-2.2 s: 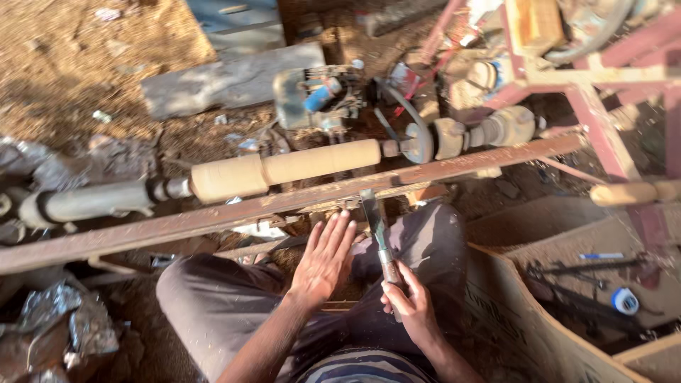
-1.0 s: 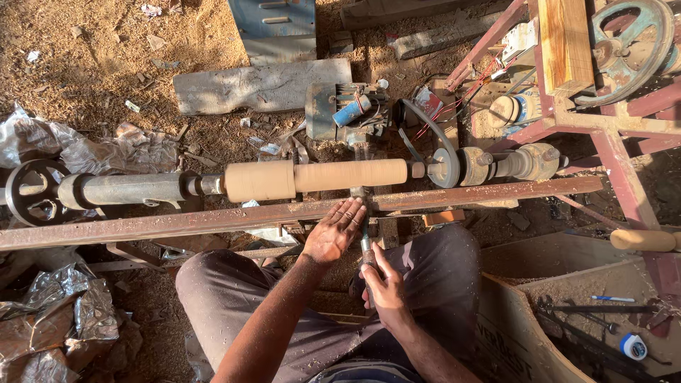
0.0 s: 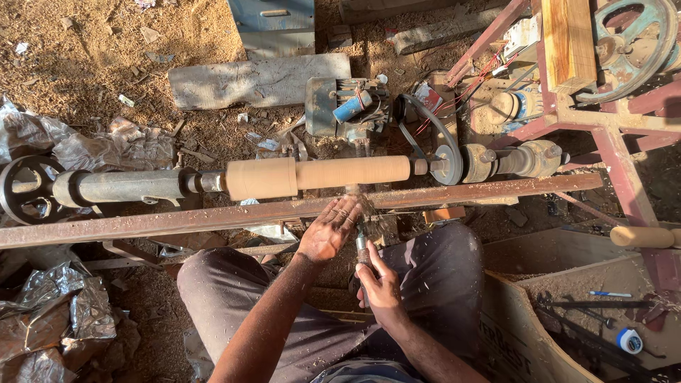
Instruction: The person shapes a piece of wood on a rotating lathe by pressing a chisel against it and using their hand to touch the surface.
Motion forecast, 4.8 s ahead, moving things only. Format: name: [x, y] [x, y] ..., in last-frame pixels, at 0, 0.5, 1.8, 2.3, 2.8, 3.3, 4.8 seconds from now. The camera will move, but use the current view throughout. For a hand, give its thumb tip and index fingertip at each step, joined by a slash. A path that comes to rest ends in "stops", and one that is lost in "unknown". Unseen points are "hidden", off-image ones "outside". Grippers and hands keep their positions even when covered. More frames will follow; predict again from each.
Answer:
wide chisel with wooden handle: [361, 243] [353, 245] [319, 247] [304, 248] [298, 246] [297, 247] [315, 245]
left hand: [350, 228]/[359, 202] [344, 232]/[350, 203] [299, 237]/[315, 204] [292, 234]/[298, 203] [285, 232]/[296, 203] [288, 233]/[297, 205] [302, 234]/[313, 206]
right hand: [358, 269]/[370, 242] [350, 271]/[363, 244] [313, 275]/[329, 246] [296, 276]/[315, 245] [290, 274]/[310, 243] [287, 276]/[309, 246] [309, 273]/[326, 244]

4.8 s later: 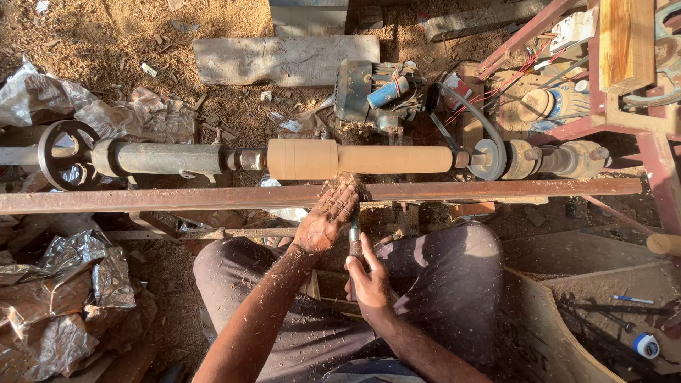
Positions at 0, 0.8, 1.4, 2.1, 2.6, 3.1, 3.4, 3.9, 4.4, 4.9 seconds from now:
wide chisel with wooden handle: [354, 234] [370, 233] [385, 233] [400, 233] [415, 231] [429, 229] [433, 229] [451, 227] [464, 225] [473, 223]
left hand: [339, 222]/[354, 195] [357, 220]/[372, 193] [367, 217]/[385, 193] [375, 219]/[389, 198] [386, 219]/[400, 198] [402, 220]/[418, 197] [408, 219]/[425, 195] [423, 220]/[439, 197] [426, 191]/[461, 194] [438, 179]/[466, 184]
right hand: [349, 262]/[364, 234] [366, 260]/[379, 233] [382, 258]/[393, 231] [397, 258]/[408, 232] [413, 256]/[424, 230] [429, 255]/[438, 229] [435, 253]/[442, 228] [455, 251]/[461, 225] [467, 249]/[471, 226] [479, 247]/[482, 223]

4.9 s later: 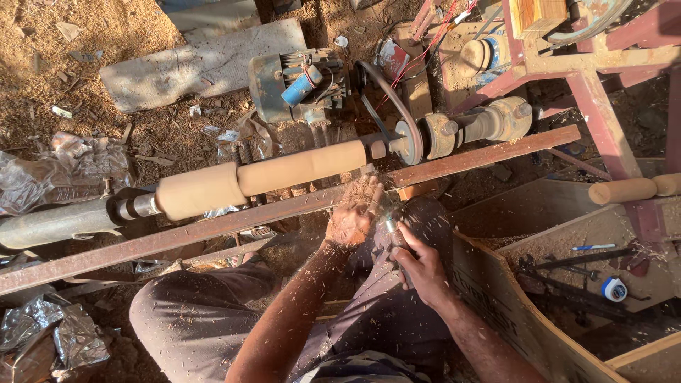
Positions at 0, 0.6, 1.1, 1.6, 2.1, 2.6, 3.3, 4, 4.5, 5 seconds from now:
wide chisel with wooden handle: [390, 227] [392, 225] [384, 229] [377, 234] [365, 237] [345, 242] [325, 251] [308, 257] [290, 262] [267, 269]
left hand: [334, 195]/[351, 200] [337, 209]/[351, 224] [332, 224]/[344, 235] [323, 227]/[342, 228] [310, 226]/[333, 221] [326, 224]/[335, 210] [309, 235]/[318, 215] [295, 236]/[302, 215] [293, 234]/[273, 240] [245, 235]/[265, 212]
right hand: [397, 253]/[402, 223] [399, 251]/[402, 221] [390, 256]/[396, 225] [380, 261]/[386, 229] [367, 264]/[377, 232] [345, 272]/[355, 238] [325, 281]/[337, 247] [308, 287]/[319, 252] [288, 293]/[300, 258] [264, 299]/[277, 264]

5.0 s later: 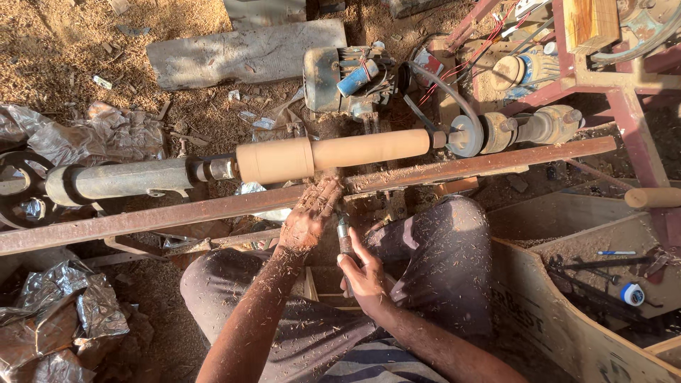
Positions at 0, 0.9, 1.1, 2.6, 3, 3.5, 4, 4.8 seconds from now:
wide chisel with wooden handle: [343, 232] [329, 230] [331, 230] [362, 227] [371, 228] [382, 225] [393, 223] [412, 216]
left hand: [310, 202]/[329, 183] [295, 201]/[314, 190] [296, 198]/[316, 198] [330, 197]/[353, 188] [342, 183]/[367, 185] [361, 189]/[382, 204] [367, 201]/[376, 189] [395, 202]/[404, 176]
right hand: [341, 260]/[351, 229] [326, 259]/[339, 228] [330, 259]/[342, 230] [363, 254]/[372, 224] [371, 254]/[379, 224] [383, 251]/[391, 222] [395, 249]/[401, 220] [416, 241]/[421, 214]

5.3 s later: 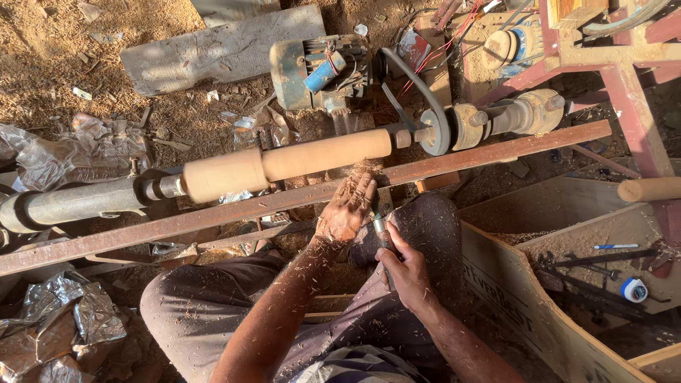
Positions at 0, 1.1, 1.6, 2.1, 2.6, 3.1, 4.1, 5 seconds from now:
wide chisel with wooden handle: [380, 227] [414, 216] [446, 231] [447, 236] [449, 236] [465, 238] hidden hidden
long flat metal turning tool: [603, 259] [603, 259] [603, 259] [603, 259] [603, 259] [603, 259] [603, 259] [628, 261]
left hand: [365, 212]/[373, 181] [398, 203]/[405, 172] [374, 224]/[382, 196] [340, 171]/[303, 142] [342, 156]/[324, 132] [391, 128]/[370, 134] [338, 139]/[318, 129] [340, 230]/[337, 220]
right hand: [382, 252]/[390, 222] [417, 242]/[423, 214] [439, 261]/[455, 231] [440, 266]/[457, 234] [444, 266]/[461, 236] [461, 267]/[478, 239] [578, 271]/[578, 271] [590, 263]/[595, 265]

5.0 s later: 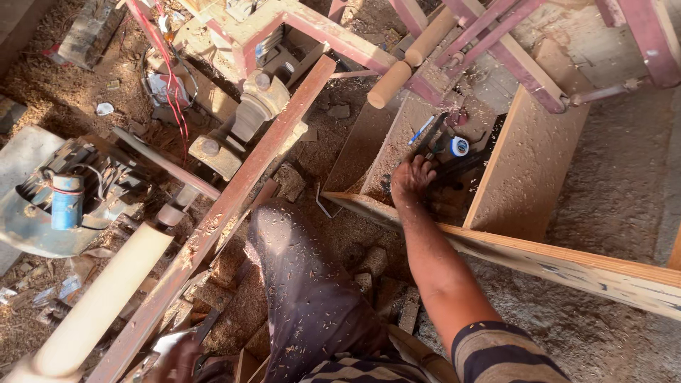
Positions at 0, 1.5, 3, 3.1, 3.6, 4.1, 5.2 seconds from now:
long flat metal turning tool: [422, 143] [361, 224] [245, 311] [251, 307] [239, 267] [245, 291] [240, 308]
left hand: [191, 340]/[186, 331] [353, 261]/[336, 232] [220, 306]/[189, 286] [223, 306]/[192, 286] [291, 291]/[292, 278] [219, 322]/[198, 297] [204, 310]/[178, 282]
right hand: [404, 166]/[409, 163] [345, 231]/[343, 220] [269, 327]/[257, 304] [274, 322]/[262, 306] [294, 302]/[271, 278] [277, 311]/[270, 289] [255, 320]/[242, 293]

